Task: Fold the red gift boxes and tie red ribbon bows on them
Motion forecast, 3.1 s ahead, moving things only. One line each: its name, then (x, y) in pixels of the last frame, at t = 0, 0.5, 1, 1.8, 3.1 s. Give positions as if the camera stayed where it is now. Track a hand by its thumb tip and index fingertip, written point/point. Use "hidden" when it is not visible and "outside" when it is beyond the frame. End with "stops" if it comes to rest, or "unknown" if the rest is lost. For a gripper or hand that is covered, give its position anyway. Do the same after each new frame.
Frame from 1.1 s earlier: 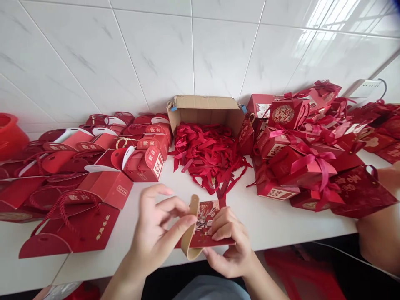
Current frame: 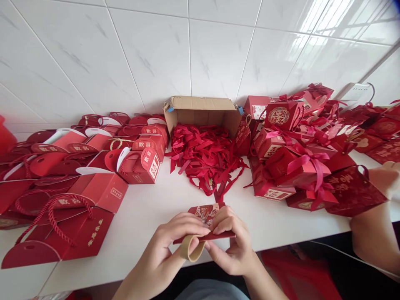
tan handle strap: (191, 248) (191, 246) (194, 236) (197, 261) (198, 236)
left hand: (199, 239)/(211, 235) (201, 239)/(213, 236) (200, 229)/(209, 230) (199, 251)/(216, 244) (190, 229)/(202, 232)
right hand: (209, 241)/(216, 237) (207, 248)/(210, 242) (206, 244)/(205, 238) (210, 242)/(212, 232) (208, 236)/(205, 231)

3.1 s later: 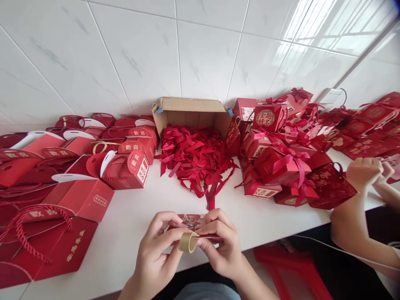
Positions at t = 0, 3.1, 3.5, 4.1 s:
plain red gift box: hidden hidden (169, 232) (172, 248)
right hand: (198, 241)/(196, 235) (211, 217)/(205, 213) (208, 230)/(217, 198) (213, 193)/(208, 202)

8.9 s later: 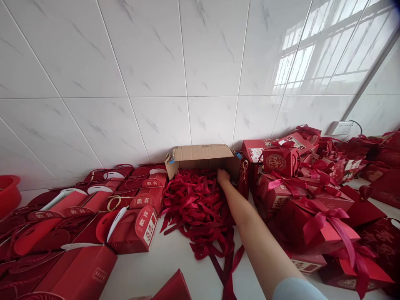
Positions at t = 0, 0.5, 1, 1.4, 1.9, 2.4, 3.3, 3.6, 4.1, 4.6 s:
plain red gift box: hidden (162, 292) (162, 279) (154, 283) (149, 275) (149, 283) (149, 283) (149, 283) (149, 283) (163, 270)
dark red handle strap: hidden (214, 166) (205, 206) (180, 252) outside outside outside outside outside (204, 287)
right hand: (212, 172)/(215, 170) (211, 173)/(213, 174) (210, 241)/(206, 234) (183, 299)/(181, 294) outside/(168, 267) outside outside outside outside (179, 265)/(181, 268)

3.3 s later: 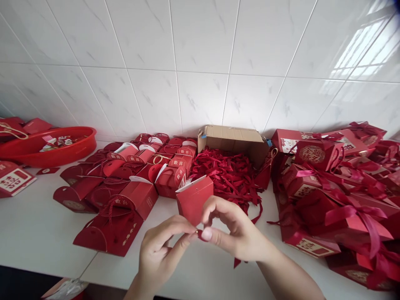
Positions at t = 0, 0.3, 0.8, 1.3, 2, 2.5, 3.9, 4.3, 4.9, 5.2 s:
plain red gift box: (195, 200) (195, 200) (195, 200) (198, 201) (199, 208) (199, 207) (202, 213) (206, 210) (211, 209) (211, 207)
dark red handle strap: (201, 235) (196, 230) (209, 234) (228, 216) (228, 219) (230, 224) (187, 205) (195, 209) stops
left hand: (192, 234)/(196, 237) (192, 230)/(183, 224) (180, 215)/(175, 210) (194, 192)/(180, 175) (192, 193)/(192, 190) (195, 196)/(193, 194) (181, 200)/(194, 191) (197, 202)/(201, 195) (204, 205)/(207, 200) (201, 204)/(209, 205)
right hand: (199, 242)/(202, 226) (192, 250)/(194, 230) (197, 226)/(198, 225) (212, 199)/(212, 202) (200, 198)/(200, 196) (199, 192)/(204, 184) (204, 208)/(212, 203) (209, 211)/(216, 209) (212, 212)/(217, 210) (211, 209)/(211, 198)

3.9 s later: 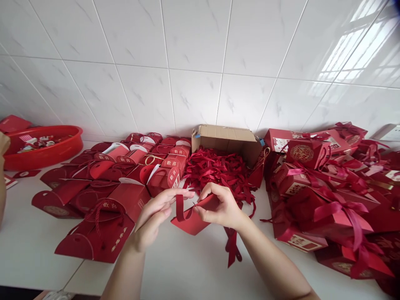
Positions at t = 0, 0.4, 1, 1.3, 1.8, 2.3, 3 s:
plain red gift box: (195, 216) (198, 213) (204, 211) (204, 210) (201, 202) (203, 201) (198, 204)
dark red handle strap: (180, 208) (188, 211) (191, 213) (190, 211) (189, 213) (189, 212) (188, 216)
left hand: (173, 202)/(187, 193) (189, 204)/(194, 197) (197, 207)/(201, 202) (194, 206)/(202, 207) (193, 216)/(199, 199) (195, 212)/(198, 194) (190, 208)/(197, 212)
right hand: (197, 210)/(206, 204) (202, 213)/(209, 211) (205, 214)/(210, 212) (204, 211)/(204, 200) (206, 212)/(206, 209) (206, 212)/(206, 212) (202, 213)/(206, 217)

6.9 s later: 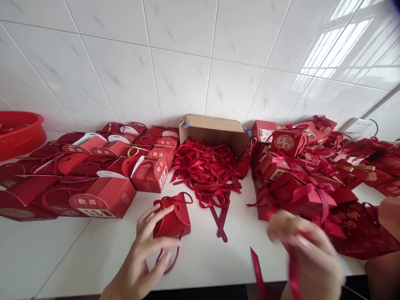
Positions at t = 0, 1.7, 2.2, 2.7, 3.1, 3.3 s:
red satin ribbon: (292, 262) (246, 247) (244, 246) (240, 248) (226, 246) (224, 245)
right hand: (282, 229)/(272, 227) (244, 229)/(237, 235) (243, 229)/(237, 236) (235, 224)/(233, 239) (214, 225)/(215, 240) (211, 221)/(213, 238)

